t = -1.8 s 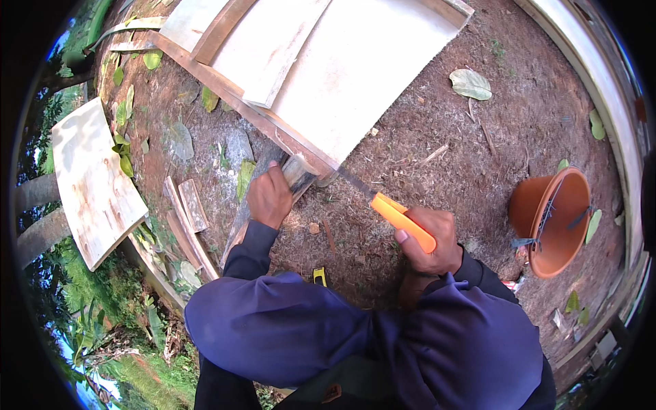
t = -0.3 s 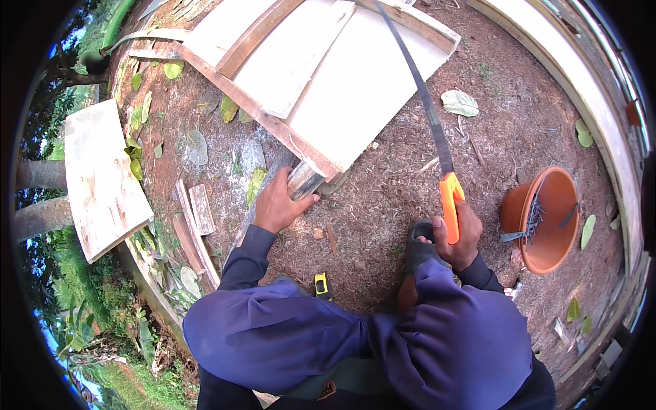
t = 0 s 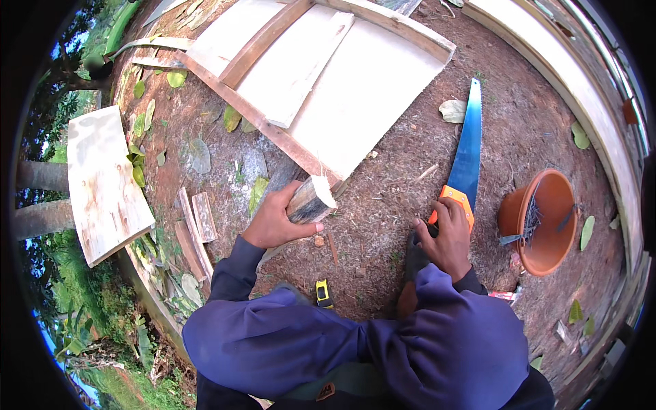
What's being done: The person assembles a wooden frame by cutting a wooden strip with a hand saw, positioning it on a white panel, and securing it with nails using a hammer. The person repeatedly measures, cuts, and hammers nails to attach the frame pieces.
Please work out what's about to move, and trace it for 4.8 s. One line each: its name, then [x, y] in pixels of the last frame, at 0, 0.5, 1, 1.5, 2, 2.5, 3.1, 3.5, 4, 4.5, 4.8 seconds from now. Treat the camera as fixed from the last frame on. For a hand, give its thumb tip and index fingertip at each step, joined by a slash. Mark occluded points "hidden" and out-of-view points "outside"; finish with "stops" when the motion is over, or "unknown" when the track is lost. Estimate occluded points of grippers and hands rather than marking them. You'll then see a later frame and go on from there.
wooden strip with reddish grain: [309, 202] [311, 239] [223, 183] [273, 104] [377, 106] [390, 109] [390, 109] [388, 109] [390, 106] [389, 109] [297, 53]
left hand: [321, 226]/[312, 191] [326, 267]/[343, 216] [132, 170]/[172, 135] [198, 5]/[244, 18] [385, 119]/[372, 107] [389, 121]/[384, 107] [385, 113]/[374, 121] [392, 120]/[381, 122] [392, 123]/[384, 121] [383, 124]/[376, 121] [299, 73]/[289, 73]
right hand: [418, 223]/[433, 201] [355, 217]/[366, 211] [379, 225]/[384, 217] [360, 241]/[349, 213] [361, 211]/[372, 191] [368, 194]/[369, 181] [347, 164]/[339, 165] [348, 173]/[352, 174] [335, 183]/[349, 187] [341, 195]/[349, 189] [382, 223]/[384, 219]

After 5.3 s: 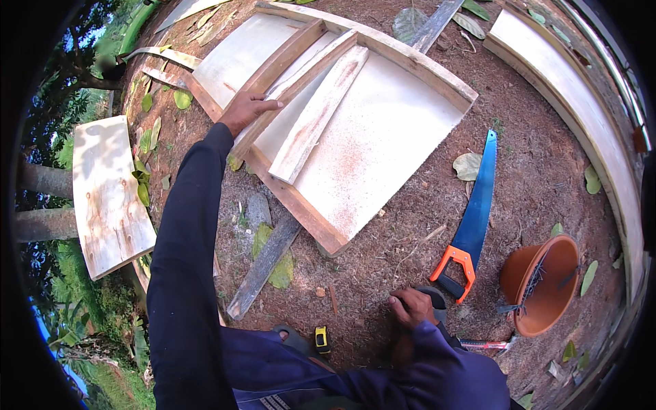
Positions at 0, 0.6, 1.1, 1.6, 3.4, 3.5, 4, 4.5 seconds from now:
pale wooden strip with grey edge: [318, 113] [318, 113] [318, 113] [318, 113] [345, 108] [345, 109] [401, 149] [398, 147]
left hand: [280, 105]/[274, 109] [284, 98]/[285, 100] [294, 96]/[296, 89] [290, 114]/[283, 106] [330, 140]/[315, 120] [335, 160]/[324, 135] [364, 195]/[363, 165] [369, 198]/[359, 158]

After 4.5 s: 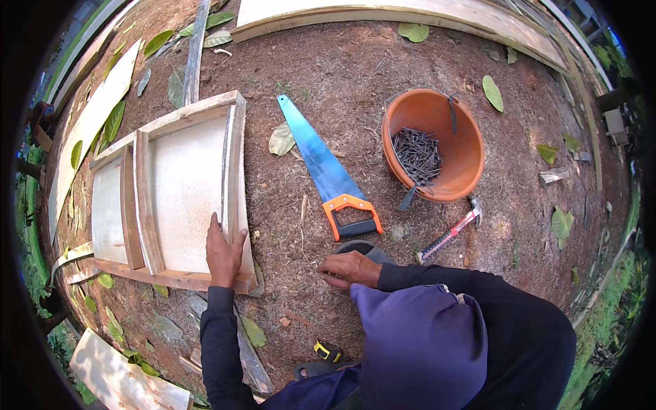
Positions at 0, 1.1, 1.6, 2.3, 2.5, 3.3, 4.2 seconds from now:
pale wooden strip with grey edge: [232, 179] [230, 189] stops
small bunch of steel nails: hidden hidden [400, 141] [320, 232] [334, 216] [295, 257] [307, 245]
left hand: [243, 233]/[214, 214] [236, 278]/[214, 256] [236, 277]/[215, 256] [309, 228]/[319, 219] [301, 230]/[309, 225] [288, 244]/[294, 245] [300, 246]/[303, 245]
right hand: [327, 278]/[325, 271] [414, 143]/[410, 133] [406, 146]/[403, 138] [317, 206]/[319, 221] [343, 187]/[334, 193] [409, 150]/[399, 146] [425, 109]/[413, 116]

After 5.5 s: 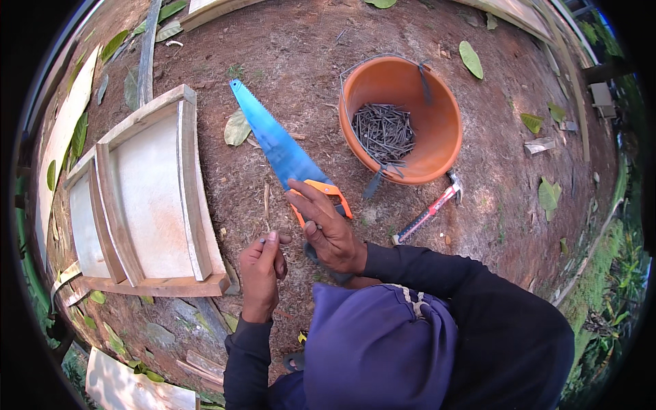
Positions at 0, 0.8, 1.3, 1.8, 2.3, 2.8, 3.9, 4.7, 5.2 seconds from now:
pale wooden strip with grey edge: [192, 191] [192, 191] [195, 189] [189, 210] [189, 210] [189, 210] [189, 210] [157, 281] [162, 270]
white panel with wooden frame: [138, 205] [138, 205] [138, 205] [138, 205] [144, 211] [151, 224] [138, 278] [124, 273] [124, 273]
small bunch of steel nails: [269, 238] [185, 240] [188, 230] [175, 252] hidden hidden hidden [150, 286] [151, 287]
left hand: [274, 234]/[284, 236] [179, 229]/[186, 227] [209, 231]/[194, 246] [185, 245]/[190, 265] [210, 289]/[233, 294] [197, 309]/[217, 318] [180, 347]/[189, 360] [162, 280]/[154, 287] [177, 268]/[166, 270]
right hand: [297, 234]/[281, 202] [403, 224]/[406, 217] [432, 237]/[438, 231] [343, 221]/[343, 209] [196, 85]/[214, 65] [203, 94]/[213, 88] [202, 254]/[185, 218] [201, 248]/[188, 222] [261, 244]/[250, 224]

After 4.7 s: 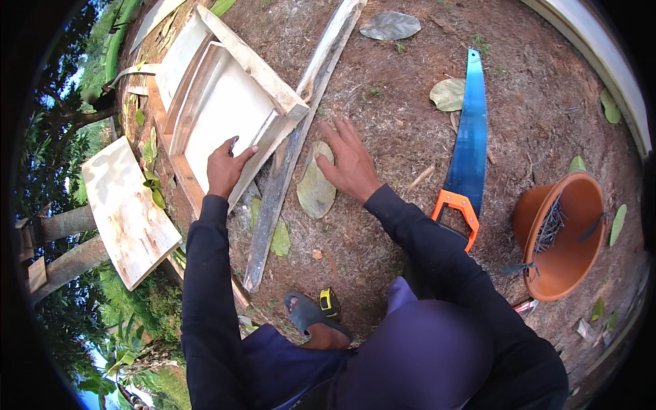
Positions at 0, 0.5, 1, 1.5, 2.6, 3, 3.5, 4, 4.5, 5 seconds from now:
pale wooden strip with grey edge: [254, 156] [267, 147] [263, 145] [261, 167] [248, 163] [248, 163] [248, 163] [248, 163] [255, 157] [260, 150]
claw hammer with red and black handle: [521, 307] [521, 307] [521, 307] [508, 315] [497, 318] [490, 311] [471, 292] [413, 182] [384, 124] [384, 124]
small bunch of steel nails: [234, 142] [233, 144] [233, 145] [232, 147] [251, 114] [267, 94] [304, 72] [311, 67] [260, 143] hidden
left hand: [251, 148]/[236, 146] [275, 149]/[262, 141] [275, 142]/[259, 134] [230, 150]/[225, 153] [257, 119]/[246, 123] [270, 82]/[276, 89] [313, 66]/[315, 78] [313, 66]/[319, 75] [271, 161]/[264, 141] [270, 165]/[266, 149]
right hand: [322, 157]/[328, 124] [382, 207]/[389, 182] [431, 269]/[435, 252] [499, 311]/[503, 317] [500, 313]/[495, 319] [480, 357]/[477, 363] [459, 323]/[473, 326] [418, 213]/[435, 209] [331, 141]/[342, 115] [293, 139]/[316, 108]

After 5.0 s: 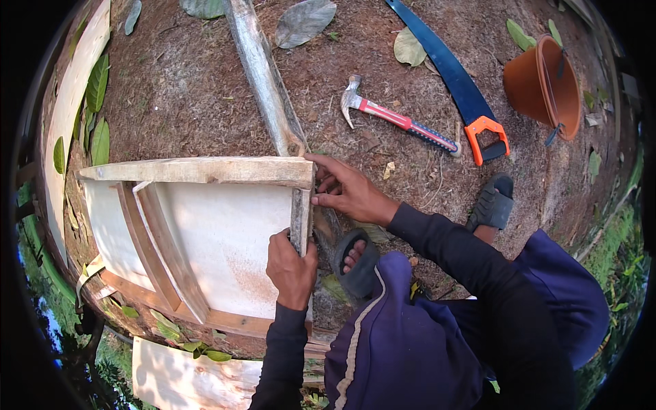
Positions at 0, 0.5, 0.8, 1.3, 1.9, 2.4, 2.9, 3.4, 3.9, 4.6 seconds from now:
pale wooden strip with grey edge: [300, 241] [302, 241] [302, 243] [303, 241] [300, 262] [298, 276] [309, 273] [314, 269] [307, 256] [303, 243]
white panel with wooden frame: [197, 248] [197, 248] [197, 248] [197, 248] [207, 250] [208, 262] [218, 265] [228, 271] [226, 270] [227, 262]
left hand: [309, 242]/[291, 233] [311, 244]/[293, 235] [311, 243]/[294, 235] [313, 239]/[295, 234] [284, 303]/[259, 317] [272, 332]/[282, 340] [296, 337]/[305, 348] [307, 336]/[317, 345] [305, 328]/[313, 340] [309, 313]/[311, 331]
right hand: [315, 202]/[307, 156] [316, 204]/[307, 161] [317, 203]/[307, 161] [319, 193]/[309, 159] [303, 198]/[292, 156] [307, 204]/[295, 162] [309, 197]/[294, 158] [309, 190]/[294, 160] [290, 168]/[278, 144] [283, 162]/[272, 134]

